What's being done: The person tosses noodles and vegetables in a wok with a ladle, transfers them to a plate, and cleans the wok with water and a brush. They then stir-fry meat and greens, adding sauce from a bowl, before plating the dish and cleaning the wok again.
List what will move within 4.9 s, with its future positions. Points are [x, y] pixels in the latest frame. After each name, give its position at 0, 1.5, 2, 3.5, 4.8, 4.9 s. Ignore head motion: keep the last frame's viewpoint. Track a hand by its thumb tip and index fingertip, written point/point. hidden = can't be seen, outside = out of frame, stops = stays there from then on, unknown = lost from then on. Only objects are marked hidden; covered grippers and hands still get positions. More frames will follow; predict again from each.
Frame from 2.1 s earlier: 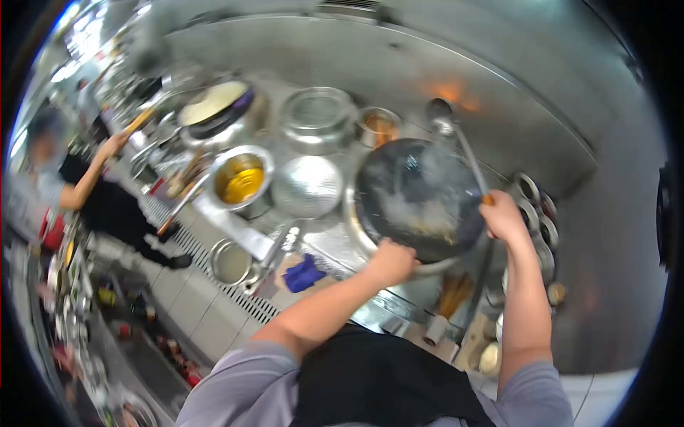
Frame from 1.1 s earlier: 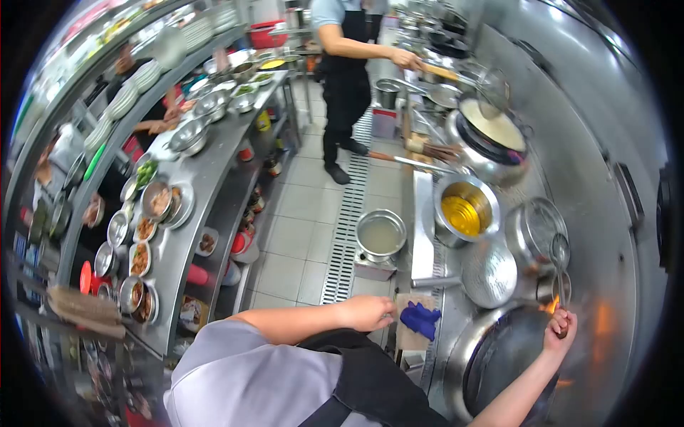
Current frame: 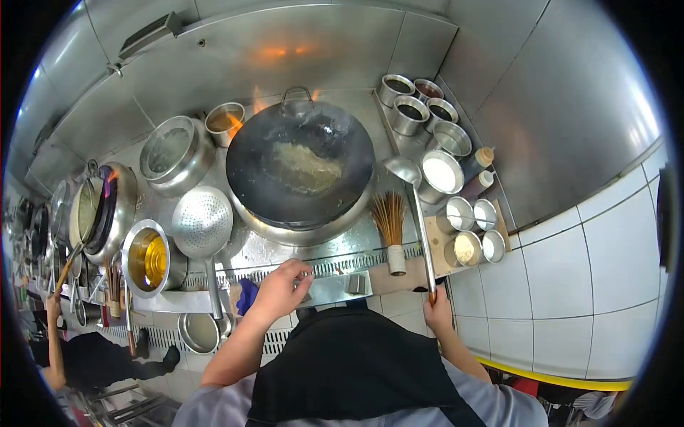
large black wok: [299, 163] [299, 163] [299, 163] [301, 178] [299, 164] [298, 167]
long steel ladle with wooden grip: [414, 194] hidden [406, 215] stops
bamboo wok brush: [391, 230] [282, 146] [261, 151] [413, 181] [342, 42] [317, 102]
left hand: [310, 279]/[308, 272] [320, 242]/[312, 217] [316, 246]/[312, 224] [338, 240]/[318, 250] [339, 227]/[327, 228] [338, 225]/[325, 228]
right hand: [429, 300]/[435, 286] [298, 158]/[303, 156] [287, 165]/[288, 161] [462, 218]/[448, 185] [338, 79]/[360, 53] [322, 121]/[329, 107]

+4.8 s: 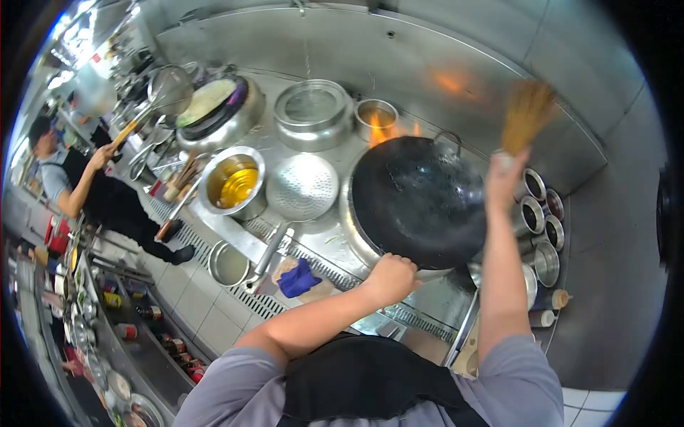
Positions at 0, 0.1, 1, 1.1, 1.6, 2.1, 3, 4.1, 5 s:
long steel ladle with wooden grip: [476, 297] [476, 297] [476, 297] [476, 297] [476, 297] [476, 297] hidden [472, 316] [478, 311]
bamboo wok brush: [522, 126] [467, 159] [467, 190] [479, 150] [469, 162] [543, 169] hidden [440, 314] [440, 314]
small steel sauce bowl: hidden hidden hidden hidden hidden hidden outside [184, 389] [438, 184]
left hand: [418, 281]/[408, 274] [418, 278]/[405, 273] [417, 276]/[407, 274] [417, 275]/[406, 273] [418, 272]/[407, 272] [407, 287]/[403, 275] outside [179, 401]/[181, 403] [422, 174]/[422, 170]
right hand: [500, 156]/[529, 146] [461, 179]/[472, 170] [479, 208]/[480, 196] [481, 179]/[486, 172] [473, 184]/[476, 184] [533, 199]/[542, 185] [358, 318]/[351, 298] [434, 375]/[446, 364] [424, 415]/[432, 415]

